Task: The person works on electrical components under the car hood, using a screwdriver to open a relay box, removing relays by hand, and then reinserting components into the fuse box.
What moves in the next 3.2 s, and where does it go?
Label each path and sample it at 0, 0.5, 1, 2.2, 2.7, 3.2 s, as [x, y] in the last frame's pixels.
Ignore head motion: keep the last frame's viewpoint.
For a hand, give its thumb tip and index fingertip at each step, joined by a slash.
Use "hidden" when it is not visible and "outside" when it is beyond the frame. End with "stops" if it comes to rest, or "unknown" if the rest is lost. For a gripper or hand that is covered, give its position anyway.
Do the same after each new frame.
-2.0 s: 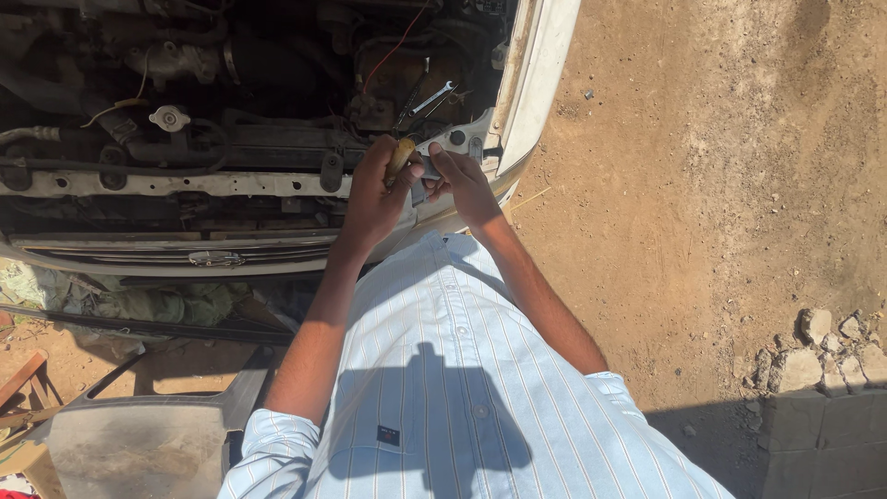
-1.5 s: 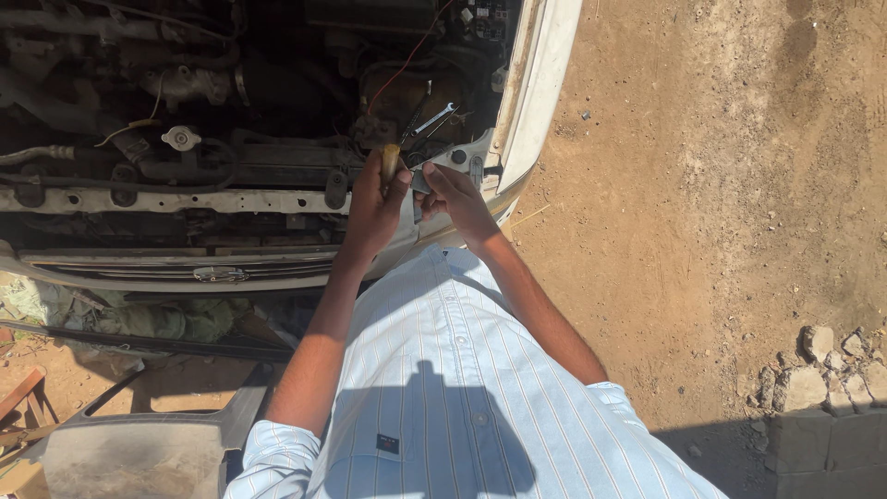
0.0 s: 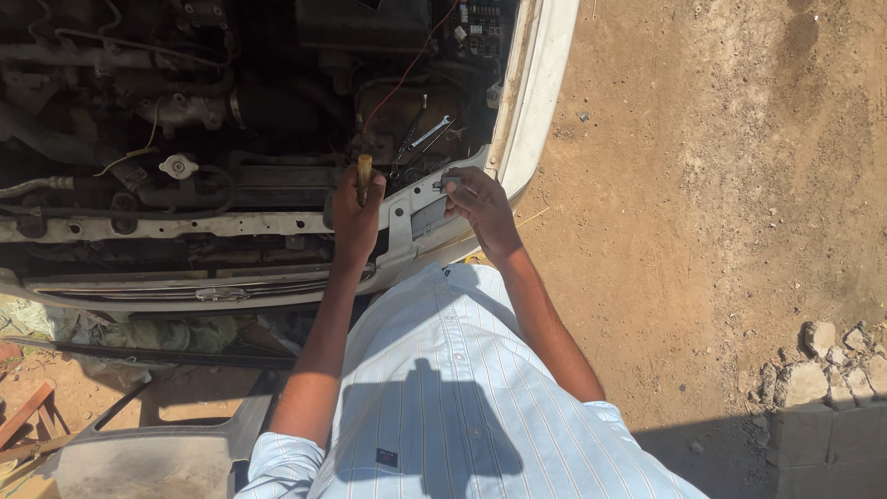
yellow-handled screwdriver: [364, 175] [413, 165] hidden [405, 146] [446, 83] [496, 5]
small grey relay: [450, 184] [517, 53] hidden outside stops
left hand: [387, 176]/[382, 183] [419, 164]/[401, 167] [409, 143]/[402, 156] [407, 142]/[400, 151] [404, 147]/[398, 156] [410, 144]/[390, 141]
right hand: [453, 187]/[447, 179] [518, 53]/[521, 44] outside [433, 95]/[440, 89] [400, 128]/[401, 131] [509, 10]/[515, 2]

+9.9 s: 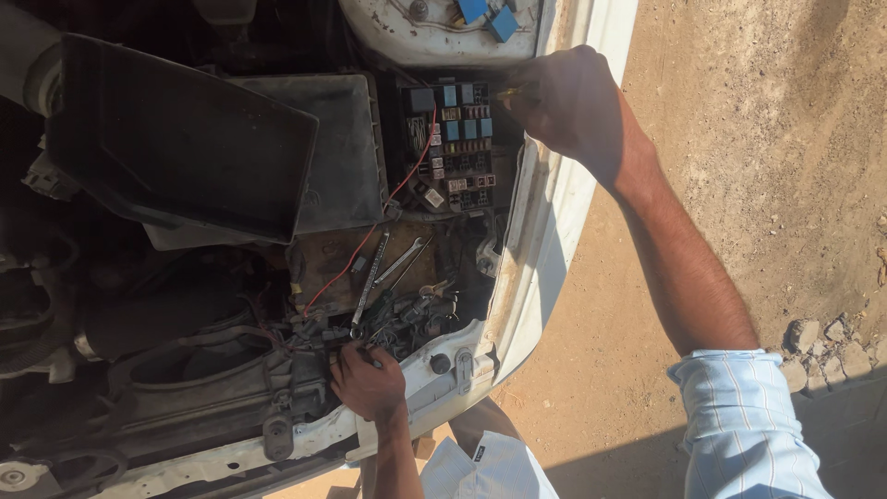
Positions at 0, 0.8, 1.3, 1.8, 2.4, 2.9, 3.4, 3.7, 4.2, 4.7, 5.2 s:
yellow-handled screwdriver: [510, 94] [504, 91] [501, 89] hidden hidden hidden hidden hidden hidden [596, 217] [586, 194]
right hand: [516, 97]/[505, 85] [503, 114]/[493, 111] [499, 88]/[499, 89] [490, 99]/[505, 101] [489, 113]/[502, 119] [501, 97]/[507, 104] [502, 105]/[514, 110] [493, 107]/[501, 110] [489, 113]/[513, 122] [584, 213]/[582, 210] [559, 196]/[585, 200]

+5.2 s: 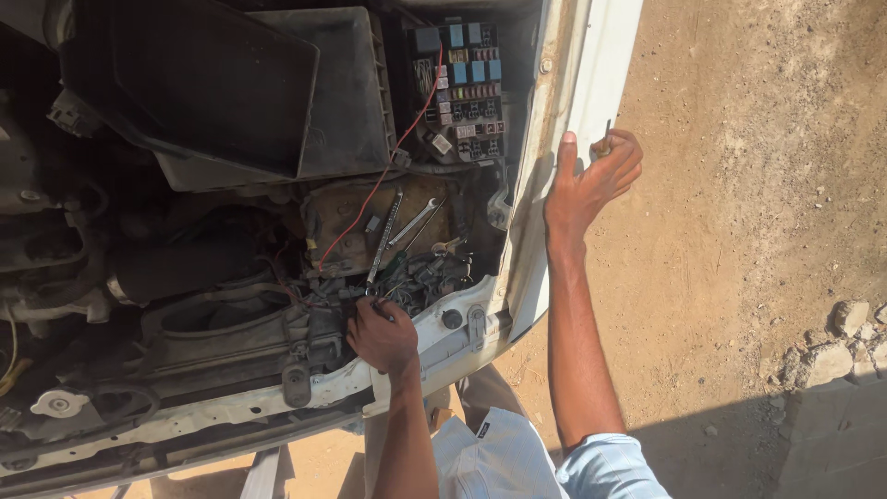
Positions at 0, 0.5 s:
yellow-handled screwdriver: [603, 144] [586, 137]
right hand: [574, 146]/[602, 152] [572, 133]/[591, 135]

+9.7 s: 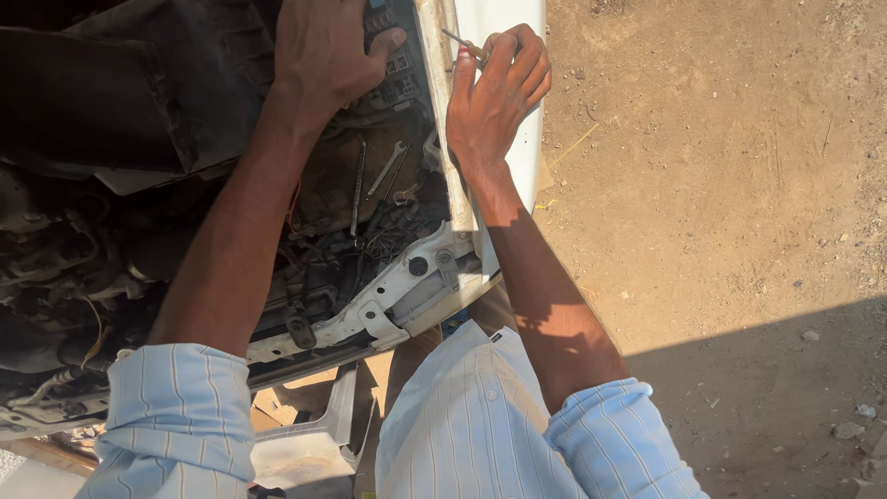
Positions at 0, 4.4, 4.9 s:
right hand: [465, 54]/[486, 49] [464, 57]/[510, 28] [462, 57]/[523, 16]

